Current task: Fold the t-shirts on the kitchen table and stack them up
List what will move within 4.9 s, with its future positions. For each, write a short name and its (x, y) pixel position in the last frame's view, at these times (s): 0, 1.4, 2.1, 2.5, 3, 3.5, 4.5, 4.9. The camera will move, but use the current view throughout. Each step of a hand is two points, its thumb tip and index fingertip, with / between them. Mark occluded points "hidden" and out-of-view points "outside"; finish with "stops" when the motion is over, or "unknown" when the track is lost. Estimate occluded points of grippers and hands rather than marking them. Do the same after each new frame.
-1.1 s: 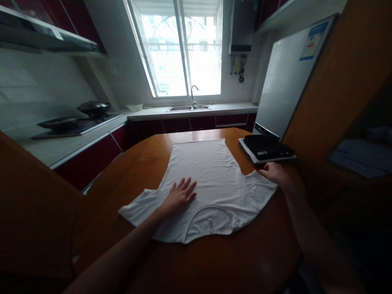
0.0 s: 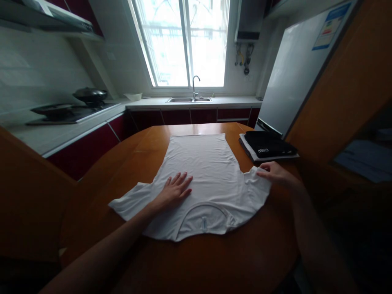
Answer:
right hand: (256, 174)/(257, 175) (237, 172)/(238, 173) (245, 170)/(239, 171) (245, 169)/(239, 171) (245, 168)/(238, 171) (246, 169)/(239, 171) (241, 172)/(239, 172) (241, 172)/(240, 172)

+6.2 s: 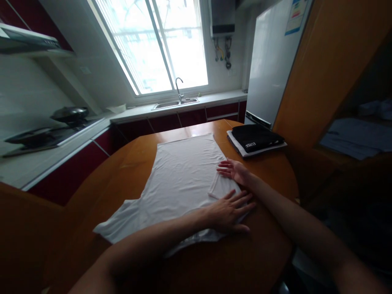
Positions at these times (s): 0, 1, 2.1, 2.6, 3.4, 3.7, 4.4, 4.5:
white t-shirt: (187, 176) (187, 176) (187, 176) (191, 181) (195, 179) stops
left hand: (251, 235)/(258, 205) (137, 194)/(140, 188) (176, 255)/(183, 222) (126, 220)/(128, 206) (133, 200)/(128, 204) (130, 204)/(126, 205) (127, 195)/(130, 197) (129, 195)/(131, 196)
right hand: (228, 160)/(223, 163) (216, 179)/(218, 168) (225, 256)/(219, 225) (215, 237)/(208, 217) (135, 251)/(135, 228) (137, 256)/(135, 239) stops

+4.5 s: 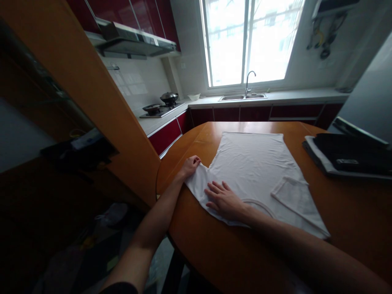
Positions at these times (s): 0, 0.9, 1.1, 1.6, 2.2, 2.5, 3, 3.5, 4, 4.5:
left hand: (201, 160)/(201, 162) (190, 174)/(187, 174) (202, 168)/(198, 168) (213, 159)/(213, 158) (213, 168)/(213, 169) (217, 168)/(217, 166) (211, 162)/(211, 163) (209, 163)/(210, 164) (214, 165)/(218, 164) (218, 168)/(216, 169)
right hand: (207, 204)/(205, 191) (206, 200)/(204, 190) (212, 182)/(210, 176) (220, 178)/(218, 175) (222, 181)/(220, 175) (225, 184)/(220, 177) (226, 185)/(226, 186) (218, 169)/(217, 169) (223, 170)/(221, 166) (223, 175)/(223, 165)

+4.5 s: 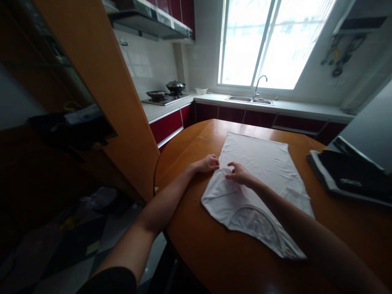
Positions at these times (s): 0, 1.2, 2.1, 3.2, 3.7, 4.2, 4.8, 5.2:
left hand: (221, 168)/(218, 169) (218, 161)/(219, 163) (220, 183)/(220, 167) (223, 157)/(225, 152) (232, 175)/(235, 165) (232, 167)/(234, 158) (235, 182)/(231, 169) (233, 180)/(227, 167)
right hand: (226, 177)/(227, 166) (225, 169)/(225, 167) (228, 171)/(226, 162) (236, 180)/(234, 178) (235, 193)/(233, 193) (248, 185)/(243, 186) (278, 197)/(285, 187) (278, 198)/(285, 188)

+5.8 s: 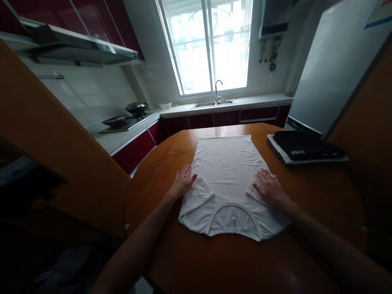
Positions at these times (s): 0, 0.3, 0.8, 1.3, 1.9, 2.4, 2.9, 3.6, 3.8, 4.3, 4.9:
left hand: (196, 174)/(191, 167) (195, 174)/(192, 167) (195, 177)/(192, 169) (195, 176)/(195, 167) (190, 178)/(188, 179) (190, 176)/(190, 176) (196, 198)/(201, 191) (185, 216)/(192, 198) (180, 214)/(188, 199) (177, 228)/(186, 227) (178, 226)/(187, 223)
right hand: (255, 183)/(257, 172) (262, 184)/(264, 175) (259, 183)/(266, 174) (262, 181)/(266, 172) (267, 175)/(269, 168) (266, 175)/(266, 169) (271, 190)/(262, 181) (271, 205)/(263, 192) (276, 212)/(266, 198) (293, 226)/(286, 226) (294, 224)/(284, 223)

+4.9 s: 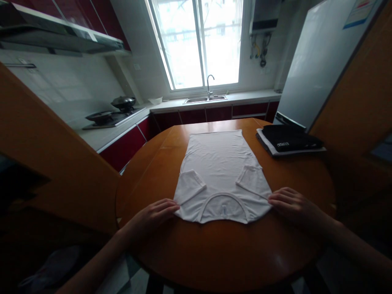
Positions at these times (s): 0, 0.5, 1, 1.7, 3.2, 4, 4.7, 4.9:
white t-shirt: (219, 165) (219, 165) (219, 169) (218, 164) (217, 156) stops
left hand: (171, 216)/(180, 212) (174, 212)/(183, 211) (168, 219)/(174, 222) (184, 165)/(184, 166) (180, 162)/(178, 167) (178, 177)/(176, 181) (184, 160)/(186, 155) (200, 176)/(201, 165)
right hand: (277, 207)/(269, 207) (272, 204)/(266, 206) (283, 210)/(278, 213) (252, 159)/(250, 160) (257, 157)/(259, 160) (262, 170)/(265, 176) (244, 162)/(241, 156) (234, 171)/(230, 161)

